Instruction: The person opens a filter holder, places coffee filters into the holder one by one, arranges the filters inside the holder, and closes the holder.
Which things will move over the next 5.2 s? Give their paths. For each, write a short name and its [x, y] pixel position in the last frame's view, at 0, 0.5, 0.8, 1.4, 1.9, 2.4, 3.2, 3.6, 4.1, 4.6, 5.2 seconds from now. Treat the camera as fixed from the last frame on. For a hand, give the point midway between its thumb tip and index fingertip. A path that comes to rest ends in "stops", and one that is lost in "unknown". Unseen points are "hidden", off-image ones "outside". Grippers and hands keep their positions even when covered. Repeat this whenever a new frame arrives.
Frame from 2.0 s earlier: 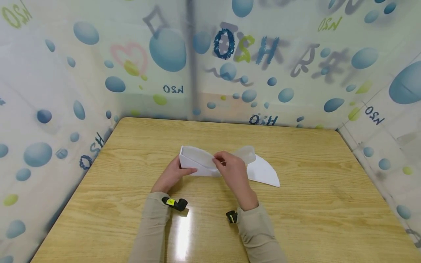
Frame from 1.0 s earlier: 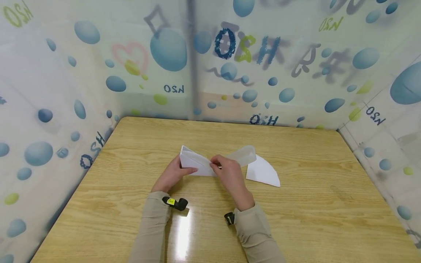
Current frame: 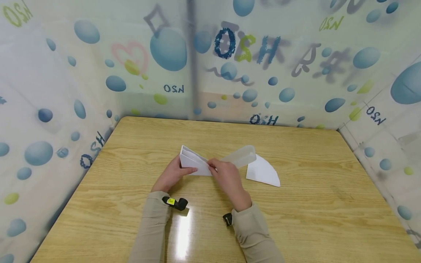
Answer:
right hand: [204, 166] [202, 167] [202, 165] [202, 165] [206, 160] [222, 149] [250, 142] [260, 142] [262, 144] [263, 149] [264, 159]

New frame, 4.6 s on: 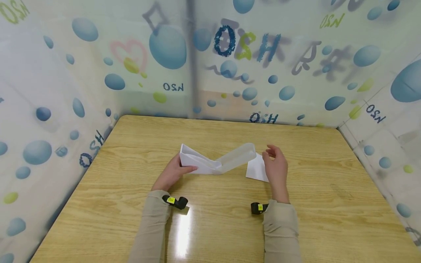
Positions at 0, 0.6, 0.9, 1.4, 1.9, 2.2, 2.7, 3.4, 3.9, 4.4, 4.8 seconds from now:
white paper coffee filter: [258, 169] [258, 169] [259, 168] [259, 168] [259, 167] [259, 167] [259, 166] [259, 164] [259, 163] [260, 161] [260, 156]
right hand: [263, 147] [264, 157] [264, 161] [263, 164] [266, 163] [267, 163] [267, 162] [269, 161] [268, 160] [268, 158] [268, 154]

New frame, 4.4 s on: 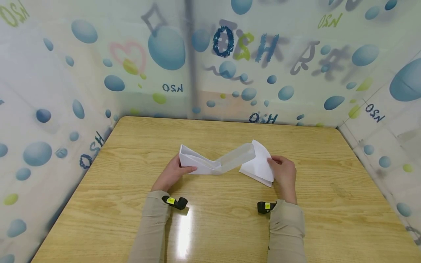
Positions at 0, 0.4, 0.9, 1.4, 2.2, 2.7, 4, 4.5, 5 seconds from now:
white paper coffee filter: [259, 161] [259, 156] [258, 145] [260, 138] [258, 134] [255, 132] [237, 136] [227, 141] [220, 145]
right hand: [267, 158] [267, 154] [267, 147] [268, 144] [267, 141] [262, 140] [244, 144] [237, 146] [231, 148]

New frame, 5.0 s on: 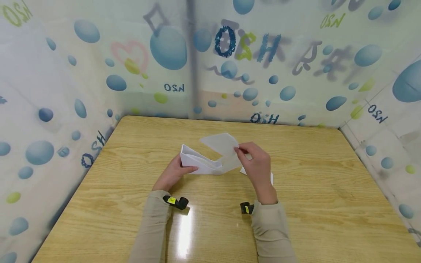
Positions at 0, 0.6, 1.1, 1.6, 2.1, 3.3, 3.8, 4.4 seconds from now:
white paper coffee filter: [222, 145] [215, 150] [212, 151] [208, 153] [204, 155] [202, 158] stops
right hand: [232, 148] [226, 152] [224, 151] [220, 152] [215, 154] [210, 157] [209, 159] [208, 161]

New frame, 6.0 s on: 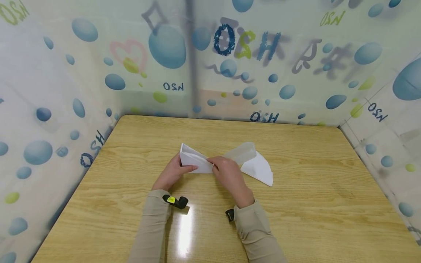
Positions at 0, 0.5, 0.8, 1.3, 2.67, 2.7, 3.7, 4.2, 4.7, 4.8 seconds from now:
right hand: [207, 162] [207, 161] [210, 158] [224, 147] [256, 160] [256, 160] [258, 166] [261, 164] stops

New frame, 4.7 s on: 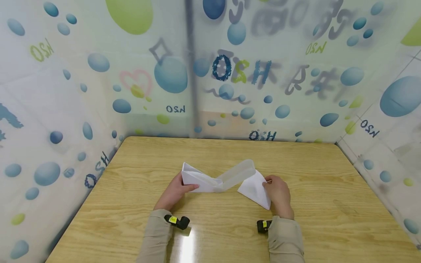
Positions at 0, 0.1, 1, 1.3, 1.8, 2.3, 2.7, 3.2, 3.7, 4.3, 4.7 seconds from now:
white paper coffee filter: [255, 188] [255, 188] [256, 183] [257, 180] [258, 174] [258, 168] [256, 161] [256, 156] [257, 150] [251, 149] [248, 149]
right hand: [261, 181] [261, 181] [263, 176] [265, 174] [266, 168] [265, 164] [265, 162] [266, 159] [266, 157] [262, 155] [260, 156]

